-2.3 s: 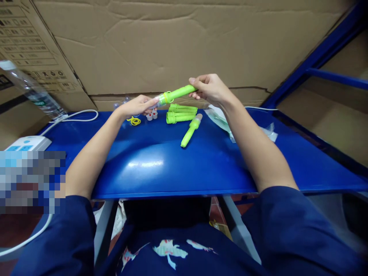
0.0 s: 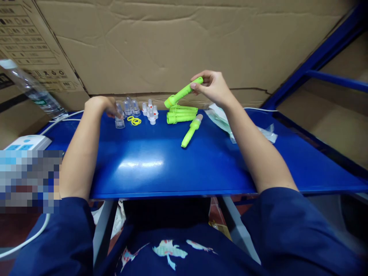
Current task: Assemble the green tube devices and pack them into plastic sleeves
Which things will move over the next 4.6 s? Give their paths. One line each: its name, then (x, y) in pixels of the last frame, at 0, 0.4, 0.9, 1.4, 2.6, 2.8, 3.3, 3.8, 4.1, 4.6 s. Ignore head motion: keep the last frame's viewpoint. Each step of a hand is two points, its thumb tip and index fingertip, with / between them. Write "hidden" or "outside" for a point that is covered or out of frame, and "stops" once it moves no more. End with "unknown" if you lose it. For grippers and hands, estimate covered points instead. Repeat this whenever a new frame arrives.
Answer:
green plastic tube: (183, 92) (182, 92) (177, 92) (168, 95) (167, 97) (168, 98) (176, 99) (184, 109) stops
green plastic tube: (190, 133) (190, 133) (190, 133) (190, 133) (190, 133) (190, 133) (190, 133) (190, 133) (190, 134) (178, 112)
yellow ring: (171, 101) (169, 102) (163, 98) (149, 94) (147, 94) (148, 95) (146, 101) (132, 116) (135, 116) hidden
clear plastic cap: (199, 118) (199, 118) (199, 118) (199, 118) (199, 118) (199, 118) (199, 118) (199, 118) (195, 121) (189, 127)
left hand: (124, 119)/(115, 115) (136, 116)/(118, 108) (167, 102)/(161, 105) (152, 98)/(152, 91) (148, 97)/(147, 96) (150, 97)/(148, 98) (144, 99)/(143, 101) (134, 113)/(134, 113) (134, 111)/(135, 112) (155, 103)/(152, 108)
right hand: (185, 86)/(192, 82) (184, 87)/(191, 81) (183, 84)/(189, 83) (171, 99)/(180, 89) (175, 106)/(181, 94) (178, 107)/(182, 96) (182, 104)/(188, 97) (191, 108)/(193, 102) (195, 134)/(190, 128) (182, 127)/(181, 118)

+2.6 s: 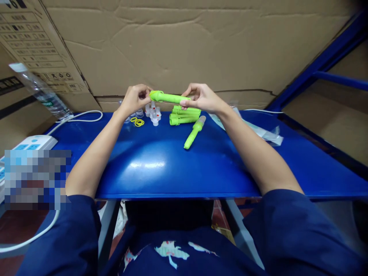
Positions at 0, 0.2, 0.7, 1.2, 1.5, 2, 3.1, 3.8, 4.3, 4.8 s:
green plastic tube: (171, 98) (171, 99) (179, 100) (188, 111) stops
green plastic tube: (193, 136) (193, 136) (193, 136) (193, 136) (194, 136) (182, 114) (178, 98) (188, 88) stops
yellow ring: (151, 95) (151, 97) (149, 102) (135, 117) (139, 117) hidden hidden hidden hidden hidden
yellow ring: hidden hidden hidden hidden hidden (187, 122) (162, 101) (172, 97) (173, 99) (173, 100)
clear plastic cap: (202, 120) (202, 120) (202, 120) (202, 120) (199, 123) (193, 128) (149, 106) (145, 116) (131, 93) (126, 114)
left hand: (152, 98)/(151, 97) (154, 98)/(151, 99) (148, 101)/(147, 102) (138, 114)/(138, 114) (137, 112)/(139, 113) (158, 104)/(156, 109) (161, 94)/(154, 112) (149, 125)/(142, 118) (136, 101)/(125, 96) (151, 108)/(142, 105)
right hand: (179, 107)/(185, 95) (182, 108)/(185, 97) (186, 105)/(192, 99) (194, 109)/(196, 103) (198, 135)/(193, 130) (185, 128)/(185, 119) (184, 92)/(187, 93) (191, 85)/(196, 81) (189, 90)/(195, 84) (189, 92)/(196, 84)

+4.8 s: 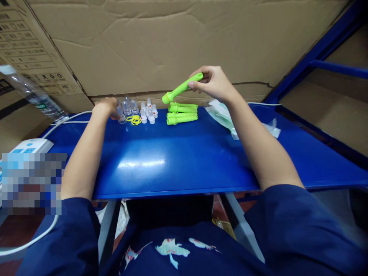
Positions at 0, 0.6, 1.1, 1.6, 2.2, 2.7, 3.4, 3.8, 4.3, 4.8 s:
green plastic tube: (182, 87) (177, 89) (175, 91) (166, 92) (165, 87) (201, 100) (205, 113) (204, 116) stops
yellow ring: (168, 97) (160, 98) (156, 98) (151, 91) (141, 87) (142, 103) (158, 112) (165, 108) (166, 108) (171, 111)
left hand: (146, 106)/(137, 104) (165, 102)/(158, 105) (156, 100)/(156, 101) (154, 94)/(153, 93) (148, 87)/(146, 88) (144, 102)/(141, 97) (161, 115)/(158, 112) (167, 111)/(165, 110) (169, 109)/(166, 109) (173, 109)/(170, 111)
right hand: (184, 89)/(191, 80) (177, 88)/(187, 84) (176, 92)/(188, 89) unknown

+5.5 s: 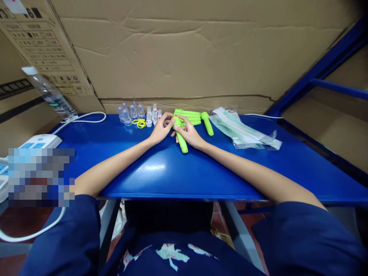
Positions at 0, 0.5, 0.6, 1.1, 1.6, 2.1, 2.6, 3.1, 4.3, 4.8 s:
right hand: (170, 127)/(172, 116) (170, 128)/(174, 117) (170, 128)/(174, 117) (170, 128)/(176, 118) (170, 128)/(178, 120) (170, 128)/(179, 120) stops

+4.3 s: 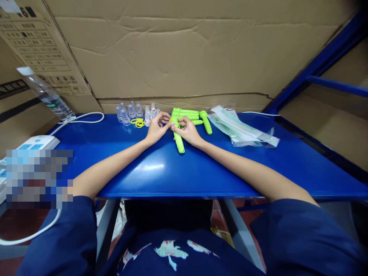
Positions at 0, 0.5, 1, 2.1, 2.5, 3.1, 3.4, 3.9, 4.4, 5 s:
left hand: (177, 122)/(170, 119) (177, 123)/(170, 120) (175, 123)/(174, 117) (174, 122)/(176, 117) (173, 122)/(176, 117) (175, 121)/(177, 117) (177, 122)/(177, 113) (177, 122)/(180, 114) (177, 122)/(180, 116) (177, 122)/(180, 117)

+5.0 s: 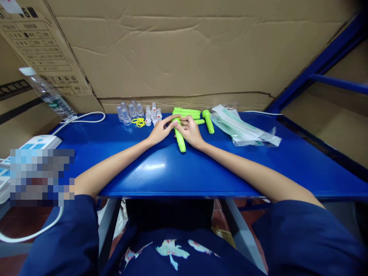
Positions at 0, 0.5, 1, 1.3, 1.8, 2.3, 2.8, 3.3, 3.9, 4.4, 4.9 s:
left hand: (178, 121)/(181, 117) (178, 122)/(176, 115) (178, 122)/(173, 121) (178, 122)/(173, 122) (178, 122)/(172, 122) (176, 120)/(173, 120) (172, 116)/(173, 113) (171, 116)/(173, 113) (173, 118)/(175, 114) (171, 118)/(174, 117) (173, 122)/(175, 118)
right hand: (173, 124)/(180, 121) (174, 124)/(177, 114) (174, 124)/(180, 120) (174, 124)/(182, 121) (174, 124)/(180, 120) (175, 123)/(180, 118) (176, 121)/(179, 115) (176, 121)/(174, 115) (178, 120)/(177, 112) (178, 121)/(176, 118) (179, 121)/(177, 118)

